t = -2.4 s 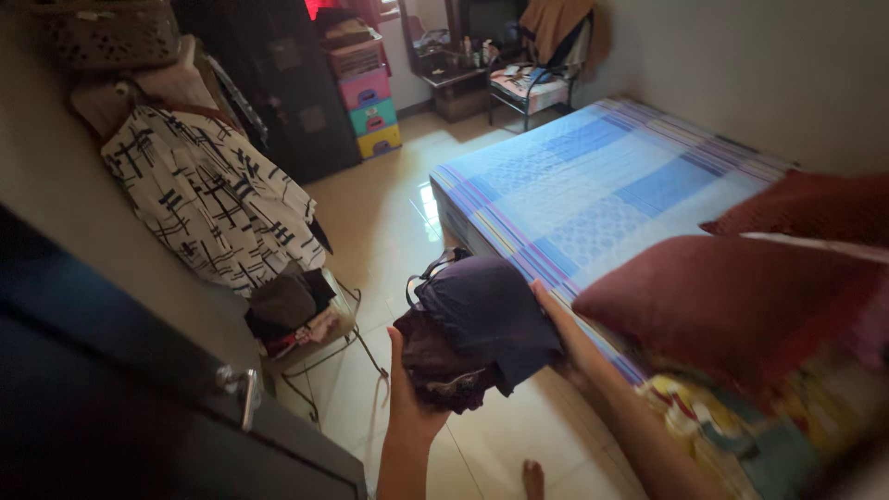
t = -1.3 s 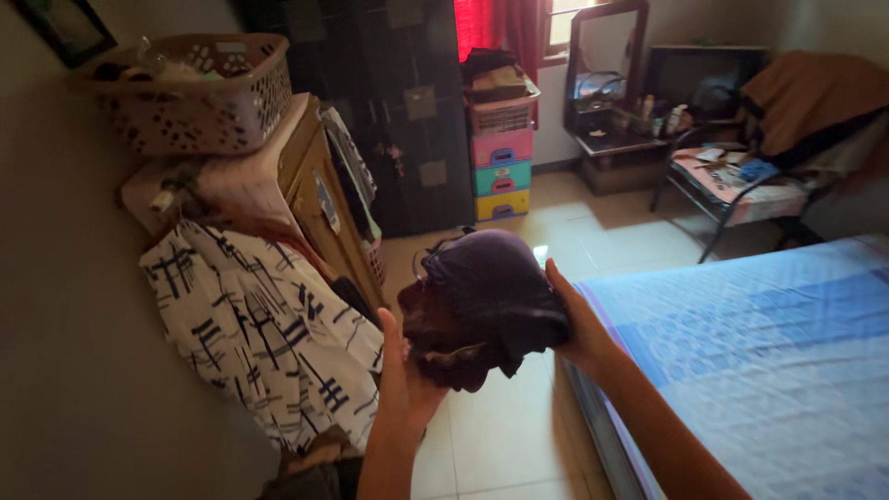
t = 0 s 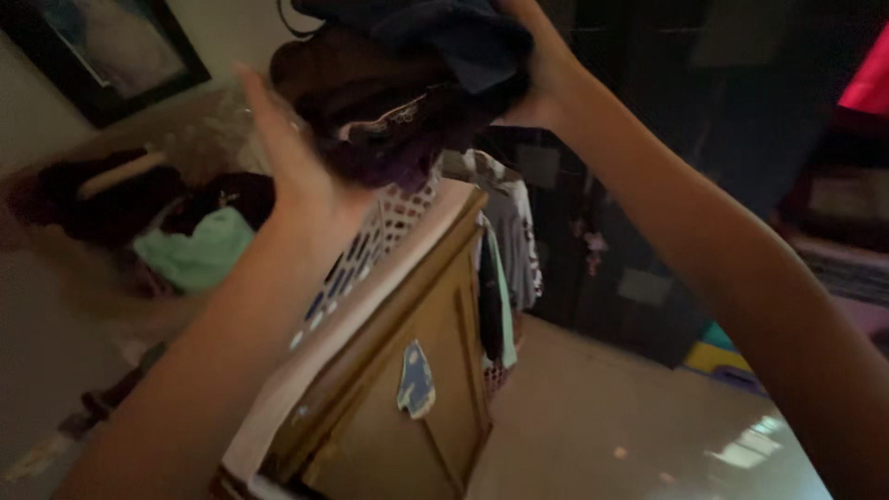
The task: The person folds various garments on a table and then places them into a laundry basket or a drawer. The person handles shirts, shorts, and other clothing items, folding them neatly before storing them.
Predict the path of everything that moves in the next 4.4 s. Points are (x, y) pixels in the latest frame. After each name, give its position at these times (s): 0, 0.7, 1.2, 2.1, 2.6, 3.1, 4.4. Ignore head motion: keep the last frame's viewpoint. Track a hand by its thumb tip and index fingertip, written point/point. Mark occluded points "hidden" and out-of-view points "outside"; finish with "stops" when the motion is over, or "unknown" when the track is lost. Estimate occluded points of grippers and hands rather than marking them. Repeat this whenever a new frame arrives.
navy and dark brown stack of folded garments: (396, 76) (391, 128) (396, 134) (396, 134) (400, 115) (400, 115) hidden
left hand: (230, 61)/(348, 42) (350, 104)/(352, 157) (373, 135)/(310, 167) (419, 160)/(365, 124) (367, 56)/(337, 96) (311, 296)/(218, 279) unknown
right hand: outside/(441, 19) (397, 75)/(382, 97) (430, 134)/(379, 96) (426, 141)/(399, 114) (421, 38)/(396, 59) (423, 151)/(371, 134) unknown

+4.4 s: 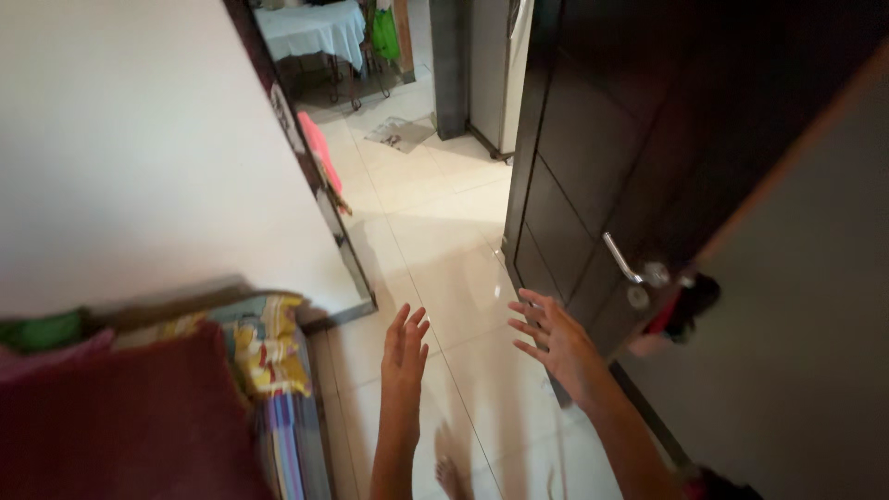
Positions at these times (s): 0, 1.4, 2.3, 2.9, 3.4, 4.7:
left hand: (410, 329)/(408, 307) (404, 20)/(407, 30) outside outside outside outside
right hand: (552, 301)/(521, 297) (454, 22)/(450, 34) outside outside outside outside

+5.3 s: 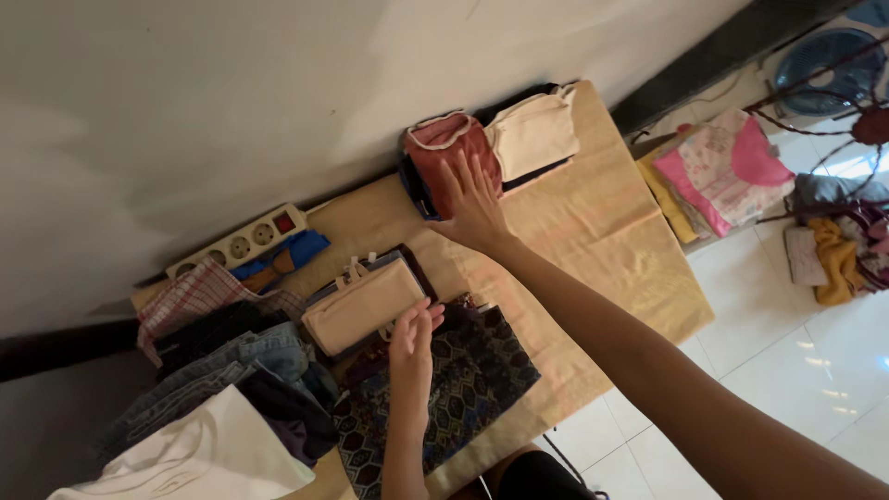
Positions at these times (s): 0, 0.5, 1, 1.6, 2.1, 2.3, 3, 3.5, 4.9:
rust-red and blue folded garments: (451, 156) (455, 147) (467, 147) (619, 82) (537, 122) stops
black, peach and blue stack of folded garments: (415, 187) (415, 187) (415, 187) (415, 187) (415, 187) (415, 187) (415, 187) (448, 168) (382, 491)
left hand: (423, 307)/(430, 299) (412, 264)/(424, 261) (423, 245)/(435, 246) (433, 245)/(443, 247) (425, 239)/(432, 239) (423, 229)/(425, 230) (412, 223)/(409, 223) (400, 214)/(412, 226) outside
right hand: (435, 226)/(451, 165) (474, 162)/(455, 143) (489, 141)/(473, 138) (637, 85)/(634, 57) (509, 183)/(512, 138) (448, 208)/(446, 165) (442, 226)/(420, 170) (464, 169)/(464, 154) (397, 448)/(363, 456)

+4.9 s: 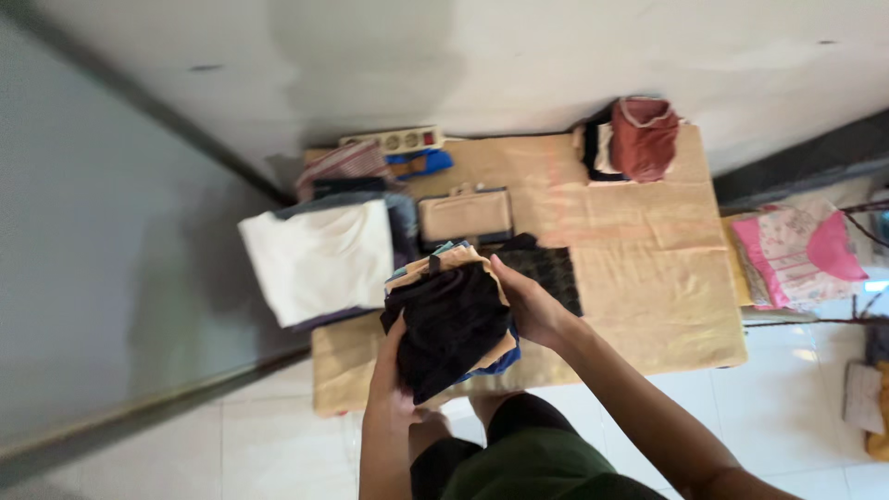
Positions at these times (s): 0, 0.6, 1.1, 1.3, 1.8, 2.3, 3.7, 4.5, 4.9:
black, peach and blue stack of folded garments: (450, 319) outside outside outside outside outside outside hidden hidden
left hand: (403, 317)/(427, 305) outside outside outside outside outside unknown
right hand: (496, 258)/(460, 270) outside outside outside outside outside unknown

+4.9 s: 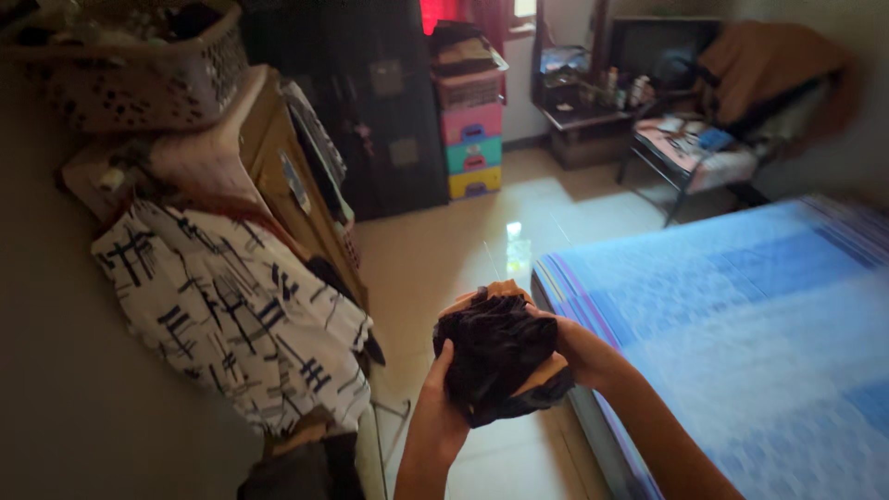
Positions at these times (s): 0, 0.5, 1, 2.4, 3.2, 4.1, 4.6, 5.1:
black, peach and blue stack of folded garments: (497, 353) (411, 183) (323, 70) (182, 11) (219, 23) (217, 67) (225, 47) (225, 47)
left hand: (447, 345)/(474, 330) (373, 169)/(392, 169) (289, 46)/(309, 59) (157, 7)/(161, 26) (216, 39)/(178, 21) (234, 96)/(181, 85) (195, 1)/(171, 46) outside
right hand: (529, 308)/(506, 321) (426, 154)/(415, 175) (335, 53)/(329, 71) (174, 1)/(170, 11) (211, 30)/(186, 17) (243, 80)/(193, 70) outside/(167, 12) outside

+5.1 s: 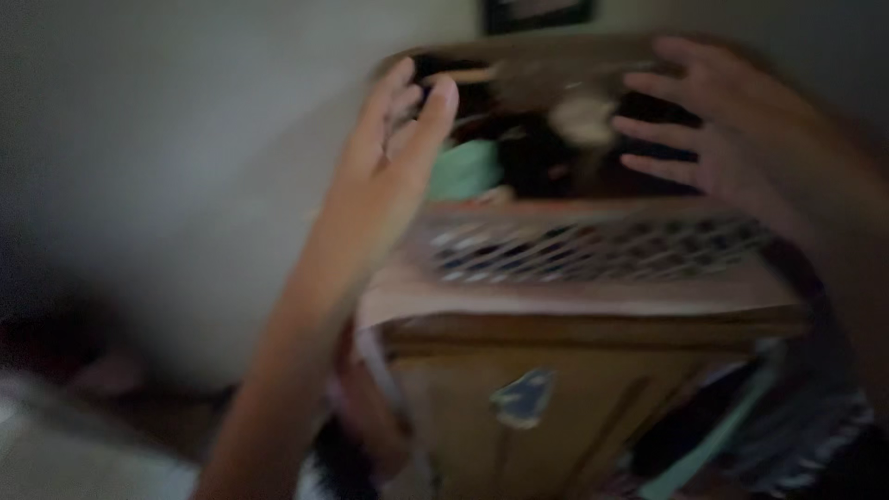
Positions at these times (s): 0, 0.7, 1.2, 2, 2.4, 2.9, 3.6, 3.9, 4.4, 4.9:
left hand: (438, 85)/(403, 47) outside outside outside outside outside outside outside outside outside/(2, 138)
right hand: (665, 84)/(656, 29) (73, 405)/(88, 390) outside outside outside outside outside outside outside (0, 123)/(14, 128)

